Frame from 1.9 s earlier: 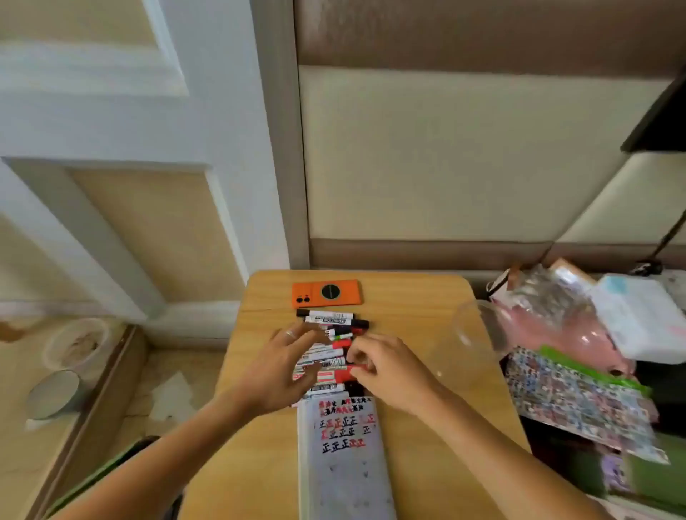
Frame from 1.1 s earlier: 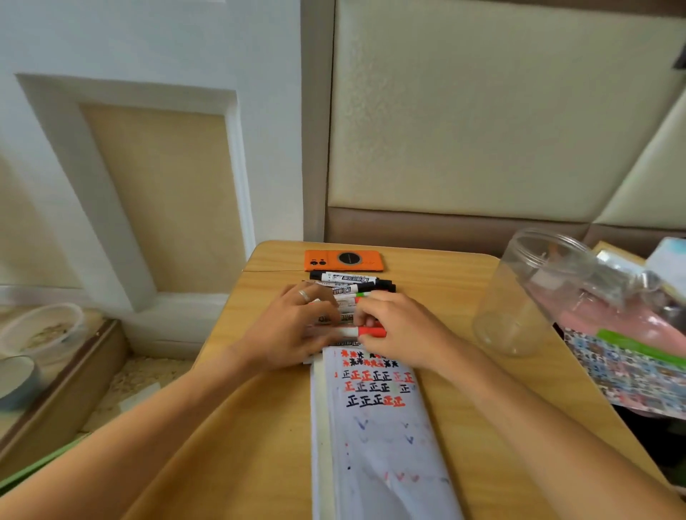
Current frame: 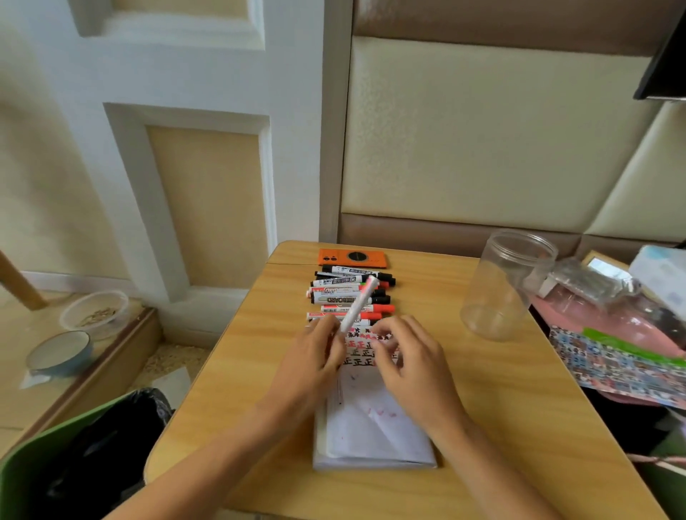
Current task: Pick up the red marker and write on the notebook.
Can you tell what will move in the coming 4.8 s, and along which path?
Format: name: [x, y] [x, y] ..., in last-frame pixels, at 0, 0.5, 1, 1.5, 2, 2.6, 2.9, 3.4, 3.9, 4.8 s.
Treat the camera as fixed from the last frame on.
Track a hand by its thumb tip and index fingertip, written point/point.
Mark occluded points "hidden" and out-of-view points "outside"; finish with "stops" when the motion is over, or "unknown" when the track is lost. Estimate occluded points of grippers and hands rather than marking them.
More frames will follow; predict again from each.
red marker: [358, 305] [350, 362] [354, 366] [395, 330] [360, 359] [383, 349] [382, 354] [379, 360] stops
left hand: [343, 332]/[337, 348] [357, 357]/[342, 367] [353, 363]/[340, 370] [310, 349]/[301, 347] [332, 373]/[332, 334] [339, 393]/[335, 344] stops
right hand: [375, 340]/[371, 333] [357, 365]/[366, 362] [347, 377]/[362, 367] [398, 337]/[382, 324] [372, 359]/[364, 338] [355, 345]/[362, 359] [349, 352]/[355, 360] [348, 360]/[359, 369] stops

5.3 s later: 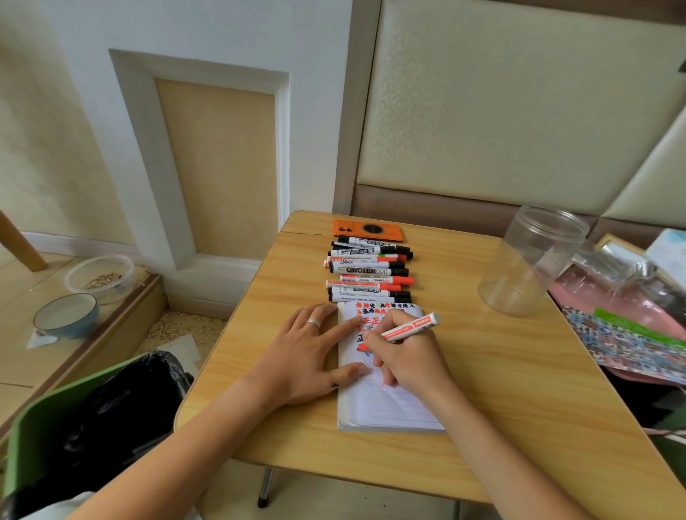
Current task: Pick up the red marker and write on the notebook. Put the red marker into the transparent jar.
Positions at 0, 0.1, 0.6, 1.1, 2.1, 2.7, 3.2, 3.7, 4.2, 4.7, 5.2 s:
red marker: [400, 331] [397, 333] [408, 327] [397, 325] [368, 336] [362, 343] [362, 344] [364, 352] [478, 284] [626, 175] [544, 238]
left hand: [362, 363]/[359, 311] [361, 362]/[360, 311] [354, 345]/[355, 308] [321, 326]/[325, 316] [344, 338]/[355, 332] [370, 346]/[367, 341] [368, 345]/[361, 345] [366, 357]/[355, 324] [358, 359]/[369, 339] [373, 353]/[366, 336] [371, 354]/[365, 336]
right hand: [368, 333]/[379, 342] [366, 334]/[378, 343] [380, 331]/[388, 340] [375, 319]/[369, 323] [380, 319]/[378, 326] [374, 325]/[375, 342] [372, 318]/[377, 348] [375, 352]/[370, 349] [472, 285]/[492, 229] [613, 183]/[656, 141] [524, 229]/[554, 205]

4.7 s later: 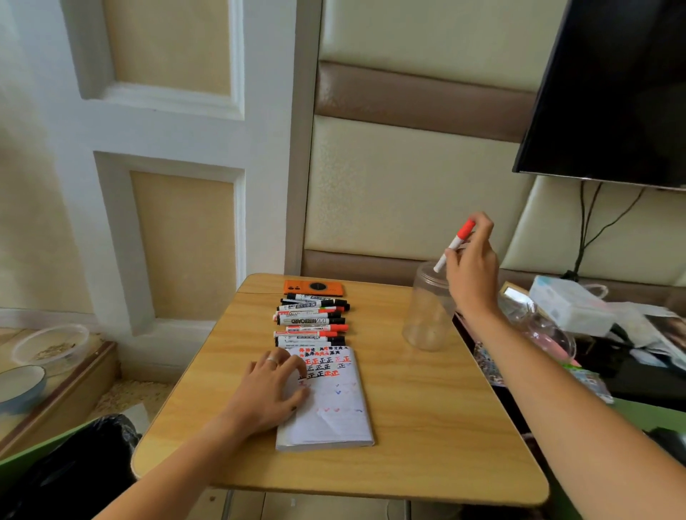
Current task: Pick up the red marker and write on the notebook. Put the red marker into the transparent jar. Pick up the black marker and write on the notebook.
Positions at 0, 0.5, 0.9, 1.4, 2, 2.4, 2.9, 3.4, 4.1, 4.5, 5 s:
red marker: [454, 244] [428, 286] [387, 303] [383, 332] stops
transparent jar: [431, 308] [428, 308] [393, 321] [388, 323] [393, 318] stops
black marker: [310, 344] [310, 344] [310, 344] [310, 344] [310, 344] [295, 346] [317, 346] [329, 348] [306, 371] [303, 375] [318, 367]
left hand: [308, 386]/[305, 374] [306, 387]/[304, 374] [306, 387]/[303, 374] [307, 387]/[301, 370] [306, 389]/[307, 369] [307, 390]/[307, 369] [309, 388]/[304, 367] [297, 357]/[296, 364] [305, 367]/[295, 382] [298, 372]/[294, 385] [272, 362]/[271, 359]
right hand: [457, 248]/[471, 223] [418, 281]/[435, 263] [390, 303]/[390, 275] [388, 300]/[391, 289] [312, 337]/[308, 337] [309, 345]/[307, 341] [315, 343]/[316, 337] [339, 351]/[341, 348] [308, 377]/[310, 372] [300, 381]/[309, 376] [315, 369]/[322, 370]

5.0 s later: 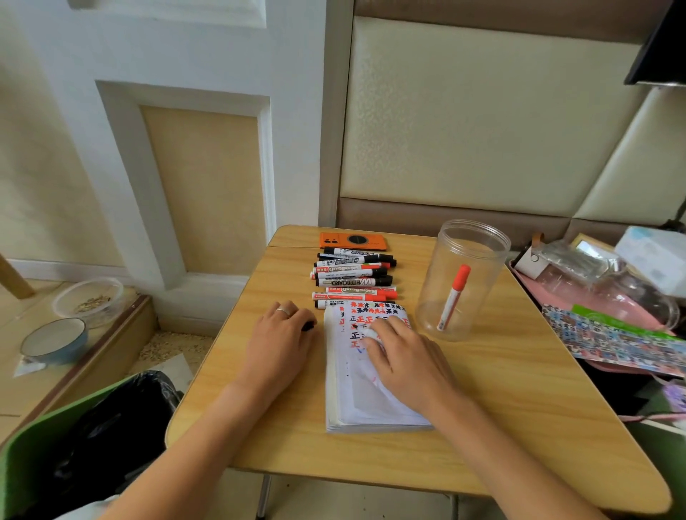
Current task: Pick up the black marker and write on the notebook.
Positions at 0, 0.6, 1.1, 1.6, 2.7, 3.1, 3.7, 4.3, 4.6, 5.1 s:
black marker: [370, 336] [403, 352] [400, 318] [400, 329] [399, 328] [397, 329] [397, 329] [396, 331] [389, 333] [393, 328]
left hand: [314, 327]/[312, 323] [348, 352]/[349, 319] [350, 357]/[348, 327] [350, 366]/[352, 323] [351, 366]/[352, 323] [351, 366]/[351, 322] [352, 366]/[352, 323] [310, 341]/[307, 328] [317, 337]/[322, 326] [335, 346]/[338, 333]
right hand: [367, 338]/[373, 339] [383, 327]/[380, 321] [371, 320]/[376, 327] [370, 336]/[379, 342] [370, 339]/[377, 343] [366, 338]/[373, 342] [368, 340]/[378, 345] [361, 330]/[372, 341] [355, 333]/[358, 332] [355, 336]/[357, 332]

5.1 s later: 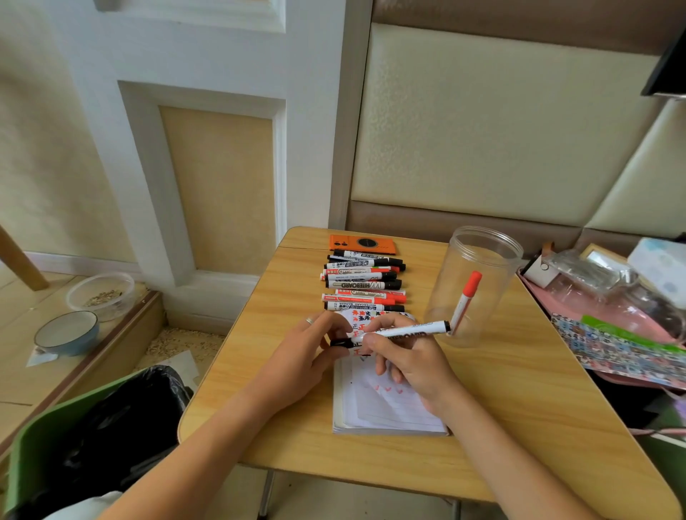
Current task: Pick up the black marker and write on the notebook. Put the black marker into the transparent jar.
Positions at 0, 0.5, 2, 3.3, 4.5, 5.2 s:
black marker: [403, 331] [391, 331] [358, 345] [488, 243] [459, 295] [459, 295]
black marker: [363, 307] [363, 307] [363, 307] [363, 307] [353, 309] [356, 271]
left hand: [344, 347]/[348, 334] [348, 353]/[352, 341] [348, 346]/[342, 352] [360, 362]/[364, 332] stops
right hand: [365, 338]/[367, 334] [359, 333]/[359, 337] [356, 342]/[361, 350] [489, 207]/[496, 200] [367, 309]/[366, 305] [365, 286]/[366, 283]

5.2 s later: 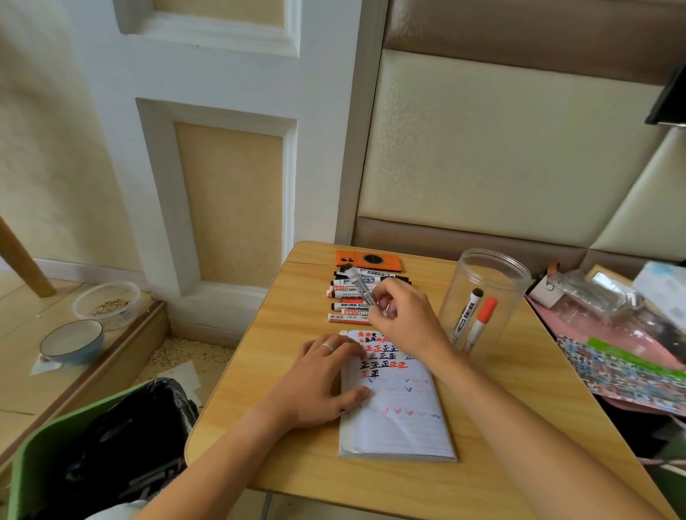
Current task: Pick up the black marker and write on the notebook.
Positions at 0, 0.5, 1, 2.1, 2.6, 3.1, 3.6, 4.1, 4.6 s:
black marker: [364, 291] [384, 342] [371, 356] [364, 369] [381, 343] [398, 348] [423, 342] [422, 351] [421, 352]
left hand: [370, 386]/[366, 352] [357, 362]/[359, 361] [356, 357]/[347, 364] [355, 354]/[344, 370] [359, 373]/[350, 362] [371, 386]/[370, 349] [366, 387]/[367, 349] [373, 392]/[369, 347] [371, 391]/[367, 345]
right hand: [372, 305]/[374, 302] [393, 324]/[396, 325] [376, 351]/[375, 349] [350, 371]/[359, 368] [389, 349]/[379, 361] [404, 341]/[390, 321] [396, 338]/[395, 349] [390, 360]/[397, 362] [391, 361]/[397, 364]

